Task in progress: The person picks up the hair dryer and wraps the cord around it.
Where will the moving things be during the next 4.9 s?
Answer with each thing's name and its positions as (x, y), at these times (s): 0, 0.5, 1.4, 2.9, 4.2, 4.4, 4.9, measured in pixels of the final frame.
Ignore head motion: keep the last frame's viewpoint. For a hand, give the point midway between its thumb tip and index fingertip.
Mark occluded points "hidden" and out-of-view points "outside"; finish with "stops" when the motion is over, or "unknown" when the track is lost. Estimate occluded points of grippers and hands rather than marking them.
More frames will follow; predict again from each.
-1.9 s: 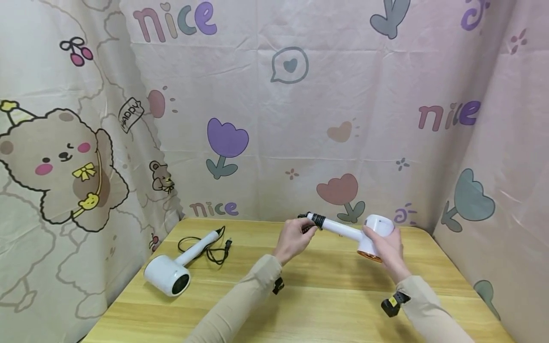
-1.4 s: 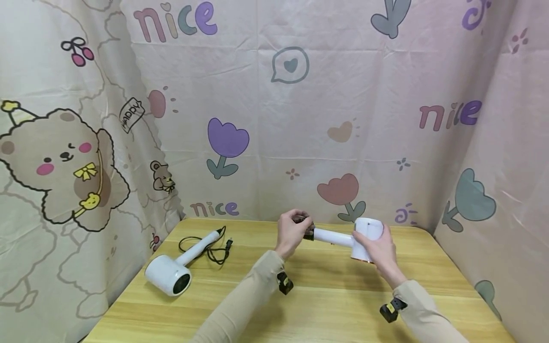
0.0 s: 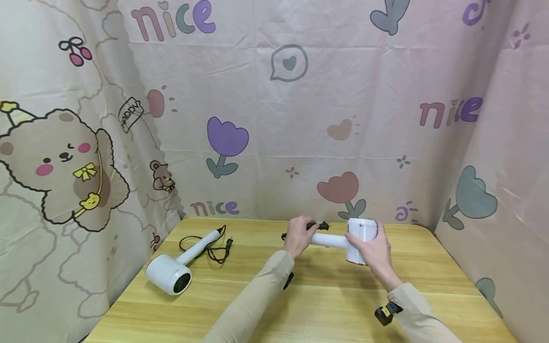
white hair dryer with black cord: (347, 242) (348, 242) (351, 258) (353, 260) stops
left hand: (315, 227) (321, 239) (328, 268) (326, 262) (272, 254) (251, 254) (201, 252)
right hand: (357, 228) (359, 229) (358, 248) (361, 254) (343, 251) (341, 253) (331, 262)

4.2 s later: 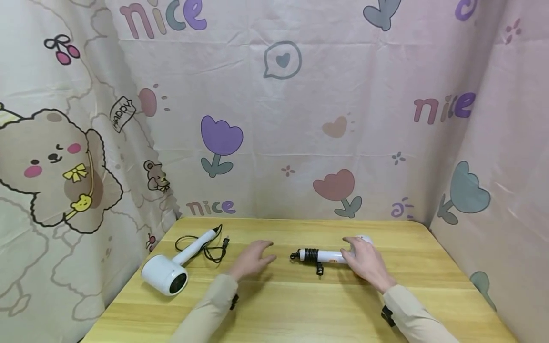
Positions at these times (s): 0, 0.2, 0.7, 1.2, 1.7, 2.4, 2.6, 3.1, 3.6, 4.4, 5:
white hair dryer with black cord: (177, 262) (177, 262) (177, 262) (177, 261) (180, 261) (187, 257) (189, 247) (212, 231) (238, 227) (253, 229) (254, 231)
left hand: (269, 252) (248, 252) (197, 252) (162, 261) (157, 261) (159, 256) (165, 252) (192, 231) (219, 225) (235, 223) (236, 225)
right hand: (340, 246) (338, 249) (328, 258) (324, 260) (322, 261) (322, 263) (322, 262) (309, 252) (301, 228) (307, 219) (303, 232)

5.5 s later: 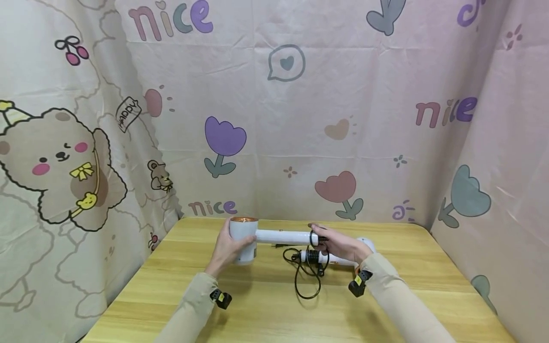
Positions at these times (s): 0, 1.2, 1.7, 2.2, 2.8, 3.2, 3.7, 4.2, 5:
right hand: (307, 229) (299, 239) (302, 223) (306, 231) (302, 231) (306, 236) (307, 237) (302, 228) (302, 224)

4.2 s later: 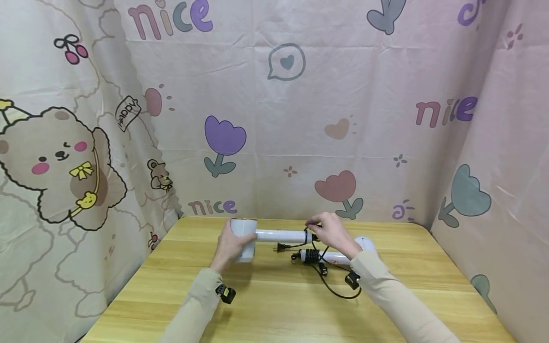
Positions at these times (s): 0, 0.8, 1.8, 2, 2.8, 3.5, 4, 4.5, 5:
white hair dryer with black cord: (257, 235) (254, 228) (255, 224) (257, 226) (263, 232) (259, 222) (257, 220) (252, 221) (252, 220)
left hand: (240, 229) (236, 226) (240, 223) (242, 225) (249, 227) (241, 217) (238, 217) stops
right hand: (302, 227) (302, 224) (311, 226) (312, 222) (311, 216) (308, 211) (308, 217) (310, 226) (307, 234)

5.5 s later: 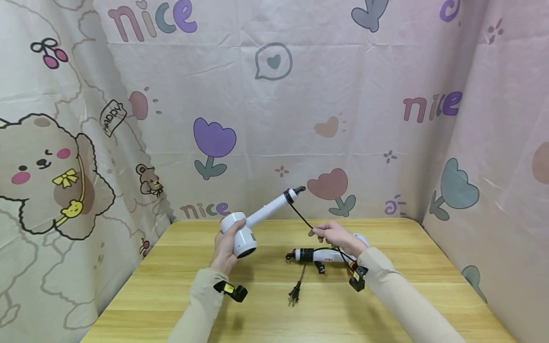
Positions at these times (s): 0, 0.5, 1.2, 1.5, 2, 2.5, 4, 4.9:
white hair dryer with black cord: (249, 223) (258, 227) (260, 229) (258, 226) (256, 218) (252, 217) (259, 223) (261, 232)
left hand: (233, 224) (244, 228) (246, 224) (242, 220) (237, 214) (231, 215) (246, 225) (248, 230)
right hand: (306, 235) (315, 220) (314, 203) (309, 206) (303, 210) (300, 216) (317, 221) (322, 208)

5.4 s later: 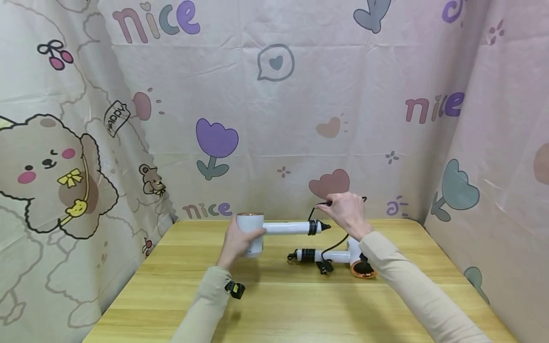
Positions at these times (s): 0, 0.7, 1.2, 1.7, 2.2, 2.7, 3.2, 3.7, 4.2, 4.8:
white hair dryer with black cord: (264, 229) (257, 216) (255, 217) (259, 220) (260, 222) (265, 227) (271, 235) (272, 239) (264, 229) (256, 223)
left hand: (249, 223) (237, 214) (238, 216) (242, 221) (247, 224) (253, 228) (259, 234) (258, 232) (247, 225) (239, 221)
right hand: (317, 208) (307, 212) (303, 213) (308, 222) (317, 225) (321, 219) (323, 212) (314, 213) (307, 213) (300, 216)

